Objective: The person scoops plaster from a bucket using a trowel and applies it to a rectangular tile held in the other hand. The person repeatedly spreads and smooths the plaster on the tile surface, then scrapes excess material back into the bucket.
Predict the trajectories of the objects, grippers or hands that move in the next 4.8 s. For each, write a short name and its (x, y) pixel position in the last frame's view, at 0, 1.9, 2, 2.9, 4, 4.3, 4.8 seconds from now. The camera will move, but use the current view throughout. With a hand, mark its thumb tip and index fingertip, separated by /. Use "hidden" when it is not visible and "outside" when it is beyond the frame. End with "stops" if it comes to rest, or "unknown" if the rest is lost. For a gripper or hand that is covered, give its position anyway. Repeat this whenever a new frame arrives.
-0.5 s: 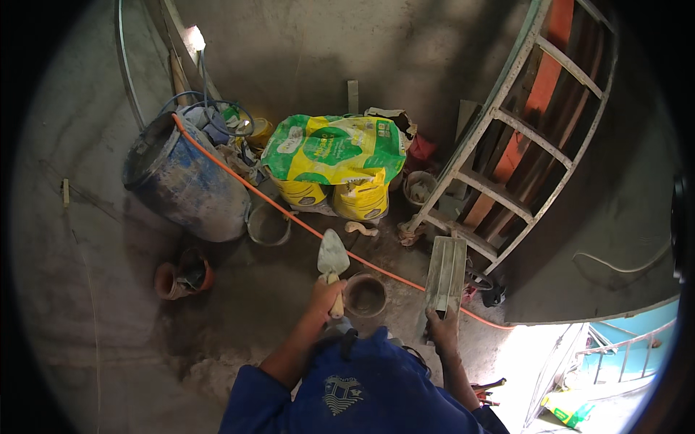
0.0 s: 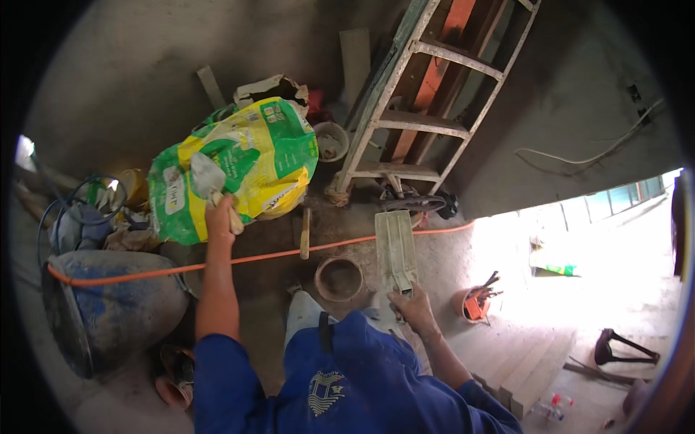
pointed trowel with wooden handle: (214, 189) (183, 202) stops
rectangular plastering float: (396, 263) (70, 333) (68, 327) (86, 300) (67, 312) (64, 317) (184, 351)
left hand: (228, 195)/(225, 195) (83, 389)/(82, 382) (89, 390)/(88, 384) (211, 392)/(212, 392) (207, 402)/(224, 395) (227, 405)/(243, 400) (231, 425)/(247, 421)
right hand: (391, 294)/(396, 289) (69, 344)/(70, 328) (68, 340)/(69, 324) (89, 302)/(87, 292) (58, 306)/(54, 294) (61, 308)/(54, 288) (339, 337)/(347, 325)

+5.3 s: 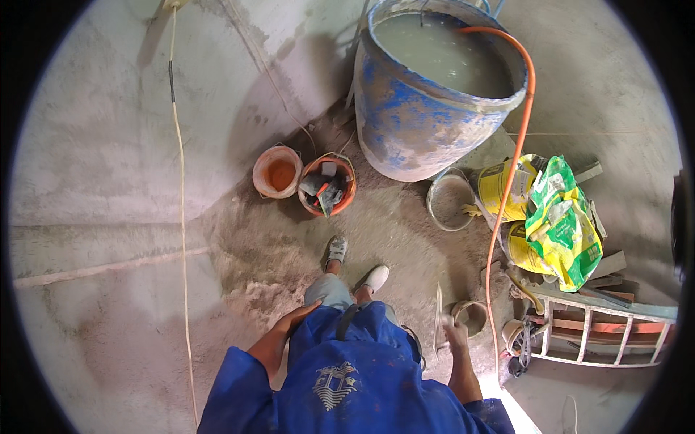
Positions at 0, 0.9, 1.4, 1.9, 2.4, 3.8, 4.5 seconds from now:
rectangular plastering float: (440, 322) (369, 248) (342, 207) (329, 193) stops
left hand: (320, 299)/(322, 311) (321, 309)/(314, 297) (303, 317)/(303, 304) (303, 311)/(299, 300) (305, 294)/(303, 281) (337, 277)/(332, 266) (344, 275)/(338, 264)
right hand: (444, 327)/(446, 327) (372, 239)/(380, 241) (344, 196)/(351, 207) (359, 261)/(363, 268) (355, 352)/(361, 349) (369, 355)/(374, 350) (384, 345)/(388, 341)

